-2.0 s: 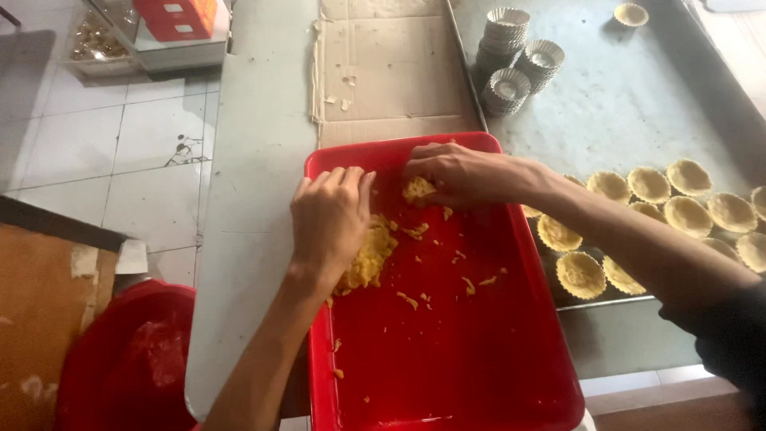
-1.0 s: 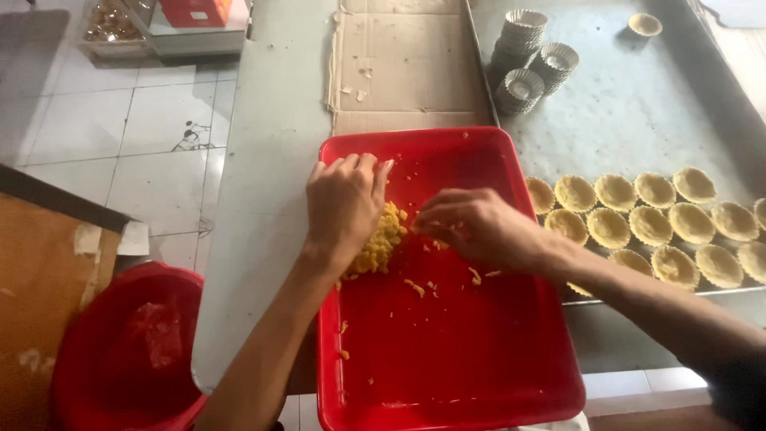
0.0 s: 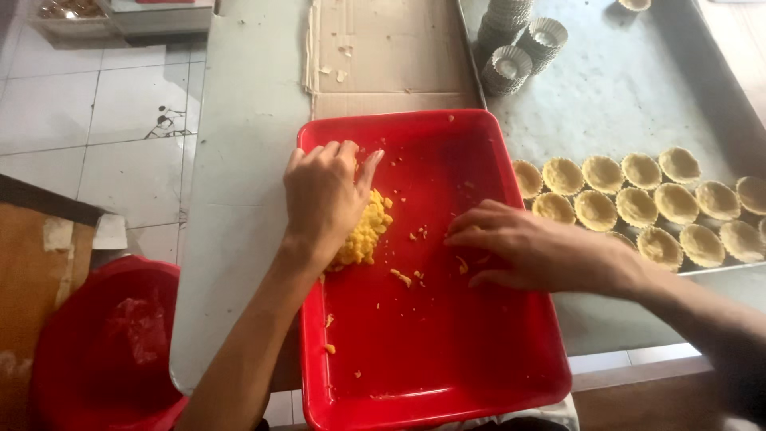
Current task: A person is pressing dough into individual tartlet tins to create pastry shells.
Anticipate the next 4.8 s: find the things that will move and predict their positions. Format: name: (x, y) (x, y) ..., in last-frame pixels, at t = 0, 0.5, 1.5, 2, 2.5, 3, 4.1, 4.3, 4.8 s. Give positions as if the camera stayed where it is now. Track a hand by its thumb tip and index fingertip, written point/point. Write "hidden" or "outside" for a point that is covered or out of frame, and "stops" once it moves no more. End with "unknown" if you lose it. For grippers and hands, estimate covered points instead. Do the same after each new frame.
small lump of yellow dough: hidden hidden (475, 219) (475, 223) (475, 223) (475, 227) (452, 222) (455, 224) (454, 232)
left hand: (375, 159)/(355, 158) (375, 156)/(355, 155) (369, 251)/(375, 242) (390, 340)/(371, 311) (352, 318)/(342, 312) (329, 341)/(354, 310) (353, 269)/(347, 209) (380, 262)/(378, 208) (376, 259)/(359, 205)
right hand: (470, 282)/(453, 254) (416, 264)/(394, 281) (448, 238)/(440, 223) (451, 240)/(446, 231) (451, 239)/(445, 230) (450, 244)/(444, 234) (441, 244)/(428, 224) (439, 236)/(430, 227) (444, 255)/(427, 233)

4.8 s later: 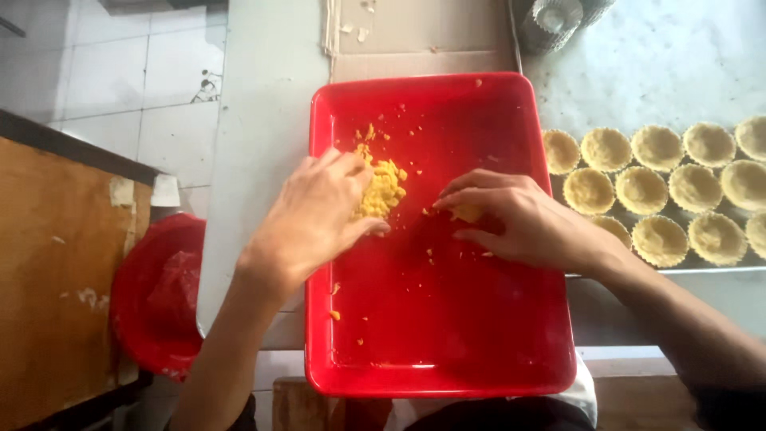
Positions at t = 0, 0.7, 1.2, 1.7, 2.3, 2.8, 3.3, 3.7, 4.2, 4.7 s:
fluted metal tartlet tin: (555, 14) (555, 14) (555, 14) (555, 14) (555, 14) (555, 14) (555, 14) (557, 8) outside (563, 9)
small lump of yellow dough: (467, 212) (463, 205) (462, 197) (474, 181) (488, 162) (514, 164) hidden hidden hidden hidden
left hand: (385, 235)/(371, 179) (361, 219)/(366, 216) (446, 196)/(451, 173) (485, 173)/(503, 159) (451, 230)/(446, 217) (489, 184)/(504, 173) (550, 35)/(554, 17) outside outside outside
right hand: (454, 235)/(438, 212) (453, 226)/(448, 190) (462, 212)/(455, 184) (479, 187)/(464, 174) (495, 164)/(492, 151) (492, 169)/(485, 159) (486, 186)/(480, 172) (493, 190)/(481, 179) (485, 191)/(479, 183) (483, 191)/(476, 184)

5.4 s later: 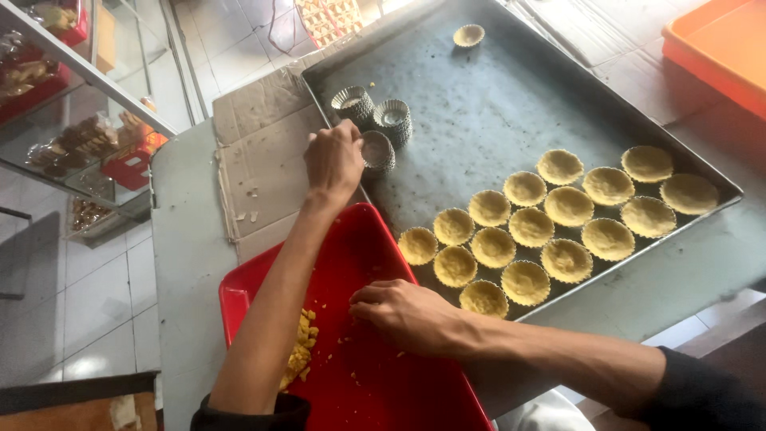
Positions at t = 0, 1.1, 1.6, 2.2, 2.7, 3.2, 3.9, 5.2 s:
fluted metal tartlet tin: (373, 150) (328, 279) (338, 318) (329, 302) (334, 309) (346, 305) (340, 313) (340, 311)
small lump of yellow dough: hidden (342, 307) (322, 324) (324, 307) (329, 315) (342, 307) (336, 317) (338, 314)
left hand: (364, 141)/(358, 136) (317, 281)/(316, 255) (320, 307)/(336, 285) (309, 308)/(328, 277) (320, 318)/(331, 281) (353, 356)/(329, 312) (336, 340)/(331, 326) (337, 325)/(338, 320)
right hand: (368, 316)/(353, 313) (342, 321)/(344, 306) (328, 321)/(311, 315) (357, 334)/(324, 321) (357, 334)/(328, 328) (373, 324)/(350, 314) (367, 335)/(344, 330) (356, 339)/(337, 329)

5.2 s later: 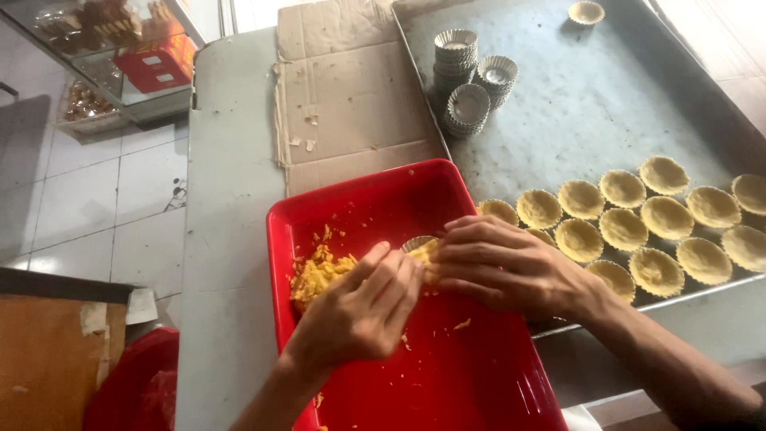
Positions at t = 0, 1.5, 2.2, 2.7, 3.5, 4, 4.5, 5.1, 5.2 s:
left hand: (409, 274)/(420, 269) (415, 279)/(427, 268) (412, 275)/(422, 271) (407, 279)/(419, 272) (411, 284)/(425, 269) (418, 289)/(422, 282) (417, 281)/(418, 282) (425, 285)/(428, 282) (421, 289)/(434, 275)
right hand: (446, 292)/(433, 276) (456, 288)/(435, 273) (450, 288)/(431, 272) (447, 300)/(428, 282) (457, 286)/(436, 274) (456, 291)/(433, 278) (462, 288)/(434, 280) (464, 293)/(443, 280) (470, 292)/(452, 282)

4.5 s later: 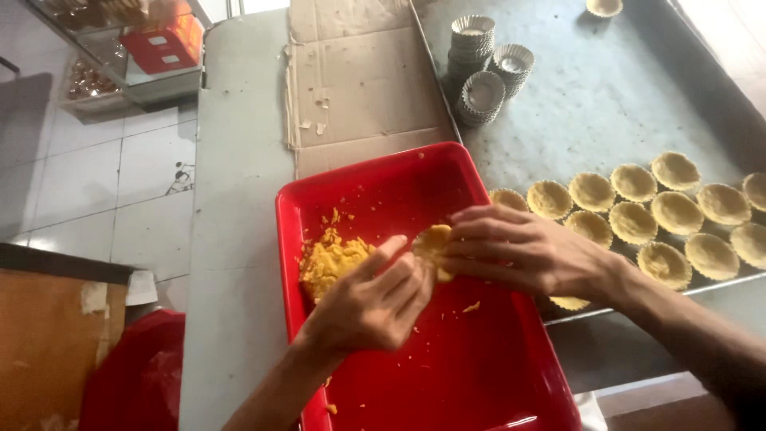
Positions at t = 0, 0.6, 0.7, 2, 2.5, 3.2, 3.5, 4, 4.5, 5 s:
fluted metal tartlet tin: (436, 250) (440, 245) (445, 245) (439, 258) (446, 260) (452, 260) (449, 259) (446, 251) stops
small lump of yellow dough: (436, 250) (440, 245) (445, 244) (439, 257) (446, 257) (452, 259) (449, 257) (447, 248) stops
left hand: (429, 266)/(430, 266) (438, 270)/(441, 267) (433, 274)/(447, 260) (437, 279)/(445, 276) (441, 287)/(450, 271) (433, 290)/(451, 268) (445, 300)/(451, 279) (436, 288)/(443, 273) (440, 275)/(442, 272) (439, 279)/(445, 275)
right hand: (472, 276)/(447, 265) (475, 281)/(455, 266) (481, 280)/(464, 268) (475, 288)/(453, 271) (477, 288)/(460, 277) (479, 285)/(462, 275) (476, 287)/(461, 277) (475, 280)/(458, 272) stops

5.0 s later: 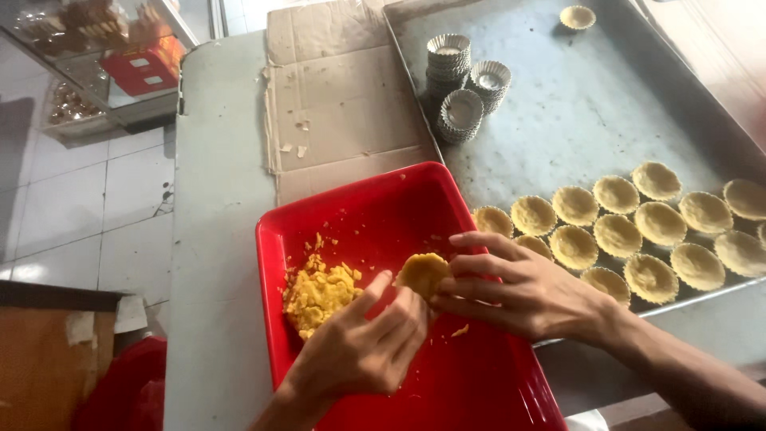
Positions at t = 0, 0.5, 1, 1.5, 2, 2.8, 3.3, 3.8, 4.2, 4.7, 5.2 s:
left hand: (421, 306)/(427, 303) (417, 300)/(423, 300) (424, 310)/(426, 305) (425, 312)/(427, 307) (424, 313)/(429, 305) (419, 306)/(425, 306) (423, 310)/(427, 307) (428, 321)/(432, 306) (429, 316)/(433, 309) stops

